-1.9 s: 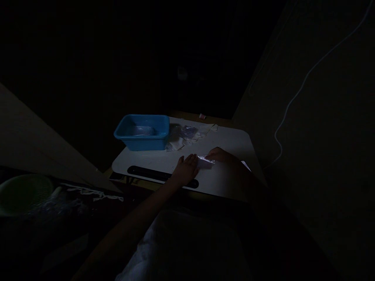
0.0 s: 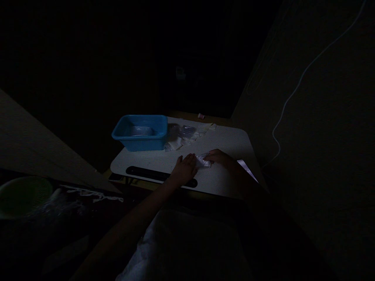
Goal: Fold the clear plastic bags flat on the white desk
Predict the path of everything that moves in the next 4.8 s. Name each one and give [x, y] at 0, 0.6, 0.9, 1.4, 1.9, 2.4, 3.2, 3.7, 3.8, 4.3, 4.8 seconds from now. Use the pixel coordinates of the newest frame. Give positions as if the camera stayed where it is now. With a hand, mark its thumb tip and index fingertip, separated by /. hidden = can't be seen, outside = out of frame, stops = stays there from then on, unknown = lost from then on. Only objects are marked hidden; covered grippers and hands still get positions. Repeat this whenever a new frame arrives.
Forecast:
clear plastic bag: [202, 162] [202, 161] [202, 162] [203, 162] [202, 161] [199, 151] [133, 125] [137, 130] [139, 131] stops
left hand: [196, 168]/[197, 159] [197, 168]/[197, 158] [197, 168]/[197, 158] [198, 168]/[197, 158] [198, 168]/[197, 158] [190, 158]/[192, 149] [123, 121]/[129, 122] [130, 128]/[131, 131] [133, 128]/[133, 131] [131, 126]/[132, 130] [134, 133]/[135, 134]

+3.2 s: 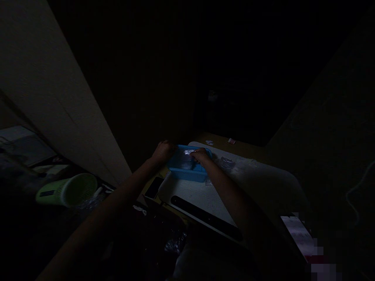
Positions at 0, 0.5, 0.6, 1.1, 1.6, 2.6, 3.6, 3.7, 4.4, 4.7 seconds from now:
clear plastic bag: hidden hidden hidden hidden hidden [231, 169] [238, 179] [239, 180] [243, 186] [243, 182]
left hand: [174, 150]/[178, 150] [177, 154]/[176, 157] [179, 155]/[178, 157] [178, 153]/[177, 156] [179, 159]/[179, 160] [226, 164]/[233, 158] [231, 175]/[233, 172] [231, 174]/[233, 174] [232, 174]/[228, 170] [227, 175]/[226, 163]
right hand: [191, 155]/[191, 155] [188, 158]/[189, 159] [189, 158]/[190, 159] [189, 157]/[189, 161] [187, 163]/[187, 161] [233, 170]/[229, 167] [246, 178]/[243, 178] [249, 179]/[246, 179] [258, 184]/[257, 177] [263, 186]/[265, 177]

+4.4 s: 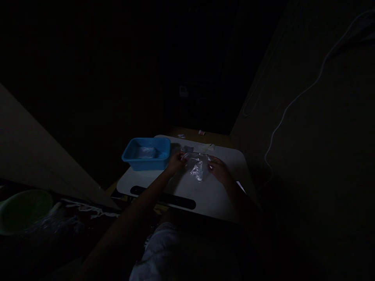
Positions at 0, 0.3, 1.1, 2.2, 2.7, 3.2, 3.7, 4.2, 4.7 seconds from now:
clear plastic bag: [198, 166] [198, 163] [202, 156] [202, 180] [206, 179] [203, 180] [202, 179] [205, 179] [201, 177]
left hand: [188, 158]/[186, 155] [185, 160]/[184, 150] [193, 142]/[195, 145] [189, 172]/[192, 171] [195, 179]/[197, 175] [191, 175]/[194, 175] [194, 176]/[196, 168] [197, 172]/[202, 168] [189, 167]/[193, 164]
right hand: [208, 162]/[209, 157] [213, 163]/[216, 156] [213, 150]/[210, 148] [210, 175]/[208, 172] [217, 171]/[213, 168] [215, 179]/[213, 170] [208, 184]/[209, 174] [207, 192]/[206, 179] [207, 192]/[206, 180]

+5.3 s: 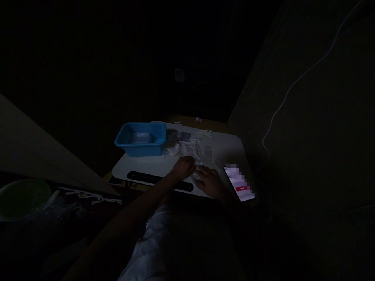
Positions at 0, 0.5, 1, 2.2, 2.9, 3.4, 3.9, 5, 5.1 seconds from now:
clear plastic bag: [201, 164] [195, 161] [191, 160] [199, 160] [200, 160] [203, 162] [204, 161] [200, 162] [200, 162]
left hand: [196, 167]/[195, 163] [195, 176]/[191, 161] [192, 179]/[189, 162] [196, 169]/[195, 158] [197, 169]/[197, 159] [197, 168]/[197, 158] [197, 168]/[197, 158] [199, 170]/[204, 165] [199, 173]/[205, 169]
right hand: [197, 181]/[194, 173] [198, 163]/[194, 158] [195, 151]/[191, 148] [201, 168]/[202, 159] [202, 167]/[202, 159] [223, 161]/[222, 157] unknown

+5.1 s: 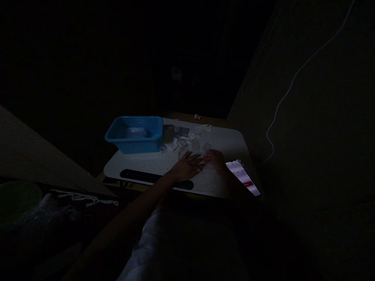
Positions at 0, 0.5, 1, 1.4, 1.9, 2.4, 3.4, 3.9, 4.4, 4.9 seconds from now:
clear plastic bag: [200, 158] [202, 160] [203, 160] [203, 161] [202, 160] [203, 163] [204, 166] [202, 164] [198, 159] [192, 159]
left hand: [200, 170]/[205, 166] [199, 170]/[202, 167] [198, 166]/[199, 165] [199, 168]/[203, 164] [197, 166]/[199, 162] [197, 167]/[201, 163] [197, 170]/[200, 162] [198, 170]/[201, 162] [195, 170]/[200, 162] [181, 157]/[175, 159]
right hand: [206, 149]/[203, 152] [210, 167]/[213, 156] [213, 170]/[216, 162] [210, 173]/[209, 165] [210, 172]/[209, 163] [210, 169]/[209, 164] [217, 175]/[212, 174] [209, 171]/[205, 170] [200, 167]/[201, 157] [200, 167]/[201, 157]

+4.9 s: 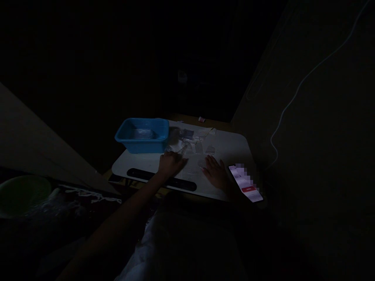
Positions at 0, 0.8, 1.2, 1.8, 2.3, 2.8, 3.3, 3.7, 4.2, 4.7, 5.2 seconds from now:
left hand: [185, 159]/[179, 160] [182, 155]/[184, 155] [185, 157]/[180, 155] [185, 159]/[186, 152] [188, 163]/[192, 159] [192, 167]/[192, 157] [191, 169]/[191, 159] [190, 169]/[191, 159] [192, 171]/[197, 164] [192, 172]/[195, 164] [191, 174]/[194, 165]
right hand: [203, 169]/[204, 160] [203, 169]/[204, 160] [203, 169]/[204, 160] [203, 169]/[204, 159] [203, 169]/[204, 159] [203, 169]/[204, 159] [206, 167]/[206, 158] [196, 170]/[194, 158] [214, 172]/[208, 164] [208, 170]/[202, 158] [207, 175]/[206, 163]

